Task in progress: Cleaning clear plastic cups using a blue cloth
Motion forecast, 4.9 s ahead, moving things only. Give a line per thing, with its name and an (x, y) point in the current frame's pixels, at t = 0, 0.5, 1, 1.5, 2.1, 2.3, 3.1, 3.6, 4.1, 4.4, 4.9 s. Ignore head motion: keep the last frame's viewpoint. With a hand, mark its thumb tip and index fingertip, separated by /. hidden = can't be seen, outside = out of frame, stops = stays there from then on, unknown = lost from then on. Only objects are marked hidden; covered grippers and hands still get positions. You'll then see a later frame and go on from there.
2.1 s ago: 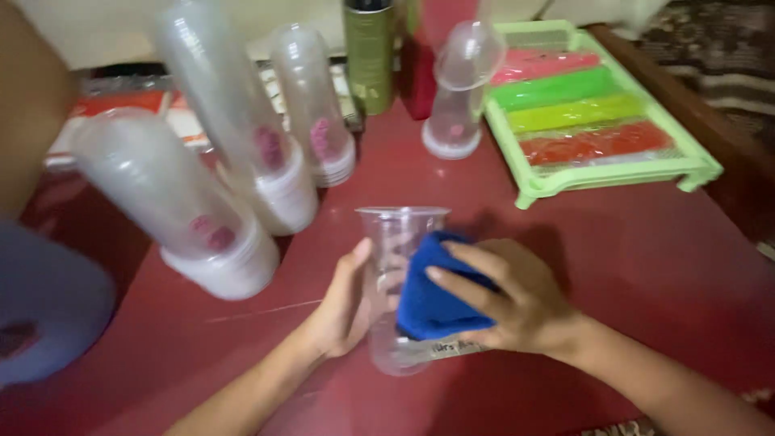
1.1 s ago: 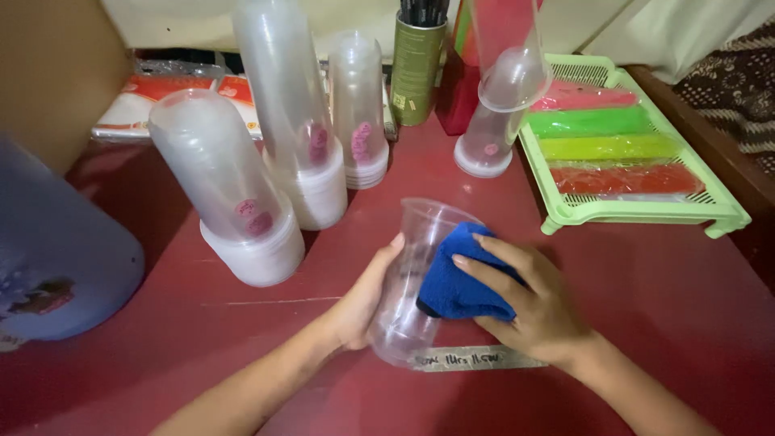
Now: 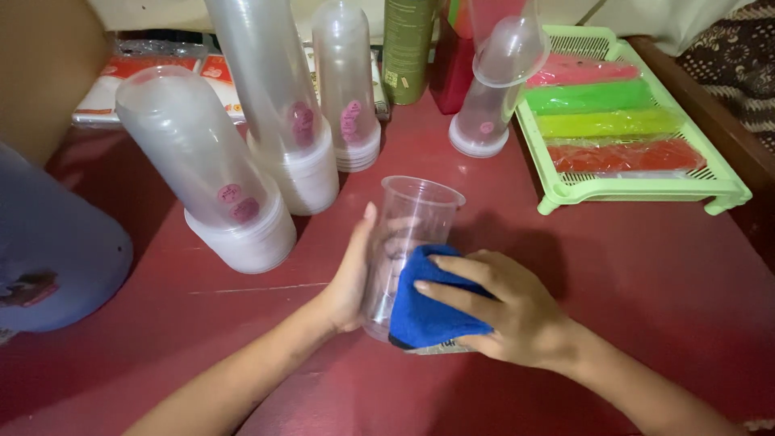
blue cloth with black trim: (434, 300) (419, 322) (421, 327) (427, 320) (512, 263) (514, 259) (512, 278) (521, 278) (525, 283) (520, 275) (518, 276)
clear plastic cup: (408, 260) (411, 246) (431, 244) (422, 251) (435, 289) (434, 285) (430, 282) (441, 277) (443, 274) (443, 285) (429, 280)
left hand: (377, 210)/(425, 227) (374, 218)/(414, 219) (410, 238)/(423, 214) (412, 244)/(421, 232) (447, 294)/(437, 238) (412, 246)/(430, 210) (428, 265)/(429, 210) (467, 306)/(405, 221) (469, 310)/(416, 215) (444, 306)/(427, 223) (411, 245)/(425, 210)
right hand: (445, 336)/(428, 290) (429, 348)/(411, 315) (432, 340)/(415, 322) (432, 339)/(427, 306) (523, 268)/(528, 230) (521, 262)/(536, 217) (544, 285)/(517, 228) (550, 257)/(532, 218) (545, 310)/(531, 279) (549, 270)/(530, 231) (538, 257)/(524, 219)

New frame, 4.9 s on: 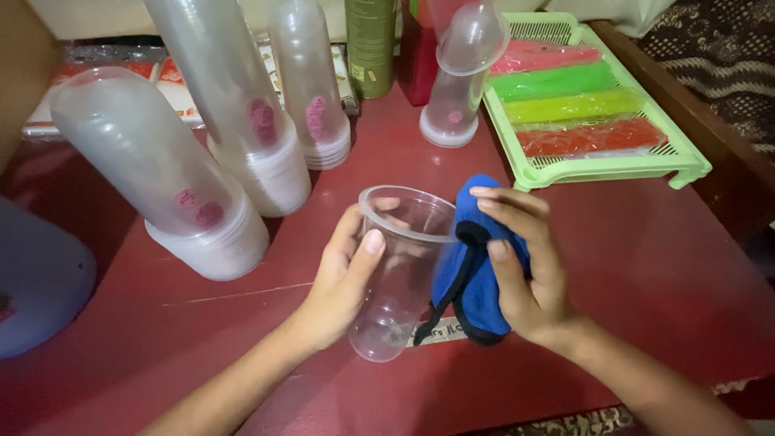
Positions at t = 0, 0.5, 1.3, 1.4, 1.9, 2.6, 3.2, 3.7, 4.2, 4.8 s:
blue cloth with black trim: (481, 260) (480, 256) (478, 259) (479, 258) (473, 255) (482, 249) (472, 253) (485, 253) (440, 294) (466, 296)
clear plastic cup: (397, 271) (404, 264) (399, 268) (399, 267) (395, 277) (393, 270) (395, 294) (406, 277) (349, 227) (368, 205)
left hand: (376, 238)/(390, 202) (383, 234)/(384, 190) (406, 255)/(381, 196) (399, 250)/(385, 198) (383, 238)/(385, 198) (412, 257)/(370, 195) (369, 219)/(403, 211) (398, 245)/(378, 173) (318, 186)/(322, 161) (343, 227)/(291, 162)
right hand: (499, 240)/(483, 203) (486, 235)/(485, 191) (478, 264)/(475, 224) (478, 259)/(475, 220) (476, 241)/(475, 200) (486, 216)/(487, 181) (475, 229)/(468, 194) (489, 250)/(487, 214) (440, 330)/(409, 281) (429, 271)/(434, 198)

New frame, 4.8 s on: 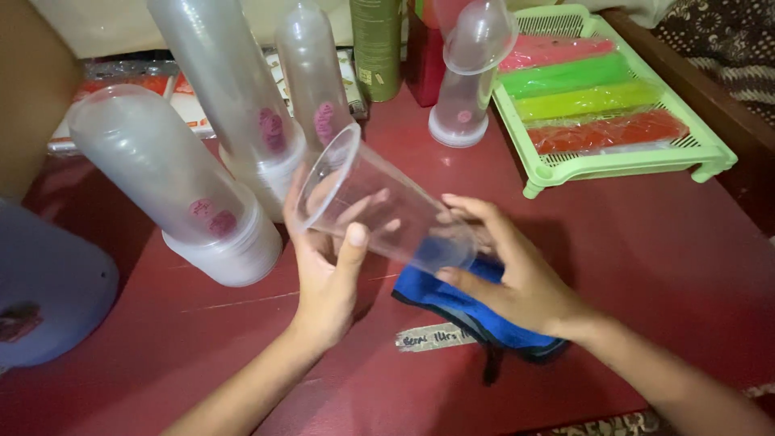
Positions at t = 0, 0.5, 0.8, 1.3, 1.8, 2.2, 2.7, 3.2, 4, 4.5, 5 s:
clear plastic cup: (381, 208) (413, 38) (303, 37) hidden hidden hidden hidden hidden hidden hidden hidden
short stack of clear plastic cups: (467, 80) (467, 80) (467, 80) (467, 80) (467, 80) (476, 71) (481, 73) (483, 76) (478, 78) stops
left hand: (357, 231)/(304, 169) (400, 244)/(385, 203) (405, 247)/(388, 205) (401, 247)/(382, 202) (415, 256)/(414, 225) (449, 190)/(421, 141) (473, 145)/(421, 82) (467, 150)/(430, 90) (467, 152)/(436, 106) (463, 153)/(435, 101) (462, 153)/(441, 102)
right hand: (444, 274)/(447, 200) (415, 33)/outside unknown

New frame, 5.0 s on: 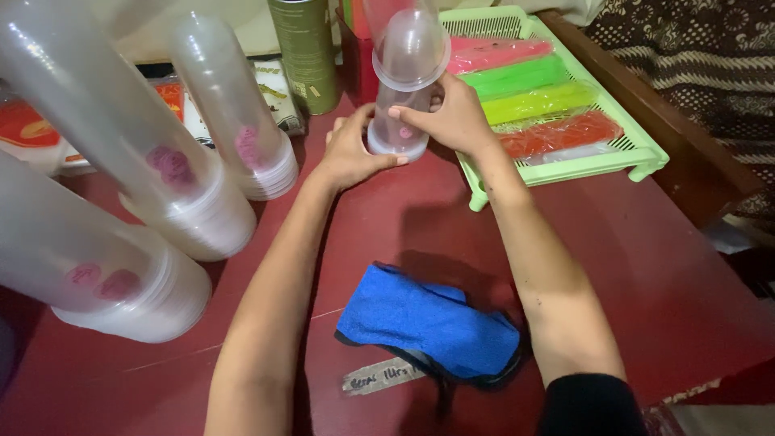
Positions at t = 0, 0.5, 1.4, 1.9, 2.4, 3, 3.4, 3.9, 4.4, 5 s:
blue cloth with black trim: (429, 322) (429, 322) (429, 322) (429, 322) (429, 322) (429, 322) (429, 322) (383, 346) (445, 281) (420, 292)
clear plastic cup with pink sticker: (406, 27) (406, 27) (406, 27) (479, 71) (520, 17) (362, 36) (298, 193) (276, 274) (295, 327) (284, 302)
left hand: (405, 163)/(381, 110) (408, 160)/(377, 111) (405, 157)/(382, 113) (405, 159)/(379, 111) (410, 159)/(385, 118) outside (242, 200)/(312, 187) (255, 270)/(271, 255) (287, 318)/(319, 259) (256, 274)/(321, 271)
right hand: (390, 112)/(410, 83) (394, 112)/(404, 85) (390, 120)/(404, 82) (475, 48)/(507, 20) outside/(558, 11) (424, 76)/outside (411, 310)/(403, 221) (395, 382)/(348, 333) (442, 271)/(419, 230) (415, 305)/(398, 261)

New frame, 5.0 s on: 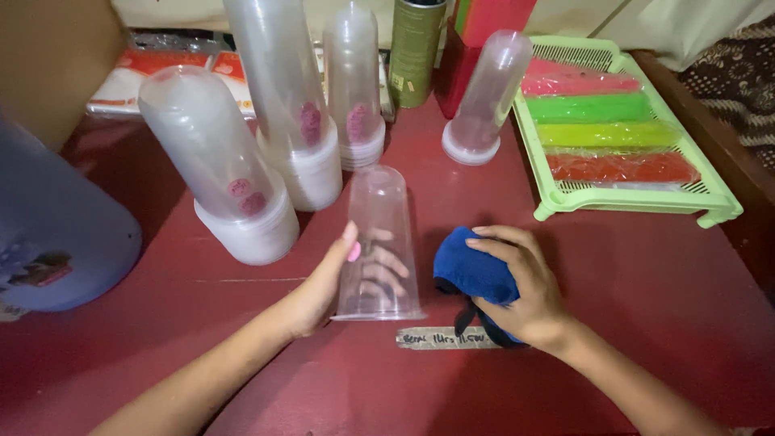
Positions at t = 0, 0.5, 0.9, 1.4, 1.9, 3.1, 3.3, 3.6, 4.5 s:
blue cloth with black trim: (480, 276) (450, 320) (485, 319) (506, 278) (493, 291) (455, 356) (469, 377) (458, 322) (444, 402)
clear plastic cup with pink sticker: (378, 248) (399, 275) (424, 305) (409, 272) (419, 303) (411, 294) (413, 301) (410, 301) (403, 299)
left hand: (352, 224)/(396, 239) (347, 243)/(378, 214) (377, 374)/(398, 251) (417, 283)/(396, 275) (400, 270)/(424, 277) (392, 268)/(406, 266) (379, 260)/(410, 270) (395, 274)/(420, 285) (368, 242)/(422, 288)
right hand: (472, 286)/(471, 241) (470, 311)/(443, 321) (465, 340)/(462, 275) (521, 308)/(526, 271) (501, 307)/(531, 273) (478, 366)/(444, 337) (484, 391)/(446, 344) (481, 343)/(455, 297) (463, 418)/(417, 393)

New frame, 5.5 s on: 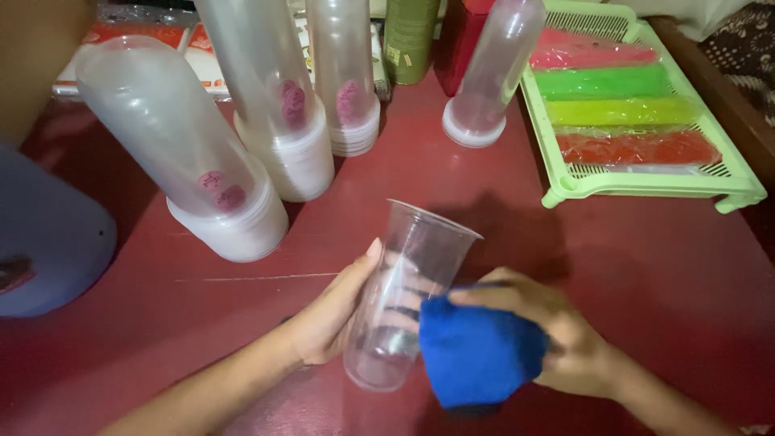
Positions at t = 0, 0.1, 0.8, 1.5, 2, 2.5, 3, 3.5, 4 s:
blue cloth with black trim: (480, 349) (488, 328) (484, 310) (509, 286) (503, 279) (434, 346) (524, 270) (496, 303) (495, 324)
clear plastic cup with pink sticker: (407, 294) (409, 299) (402, 319) (402, 312) (410, 309) (383, 275) (436, 332) (405, 335) (407, 336)
left hand: (380, 244)/(419, 273) (381, 249)/(410, 274) (393, 265)/(415, 272) (393, 269)/(410, 268) (376, 271)/(402, 248) (340, 230)/(399, 282) (410, 299)/(427, 257) (410, 288)/(415, 256) (404, 304)/(423, 271)
right hand: (490, 353)/(463, 300) (493, 344)/(479, 279) (498, 331)/(486, 278) (535, 331)/(510, 244) (557, 285)/(525, 216) (459, 380)/(444, 347) (534, 289)/(559, 225) (501, 301)/(495, 245) (499, 321)/(493, 271)

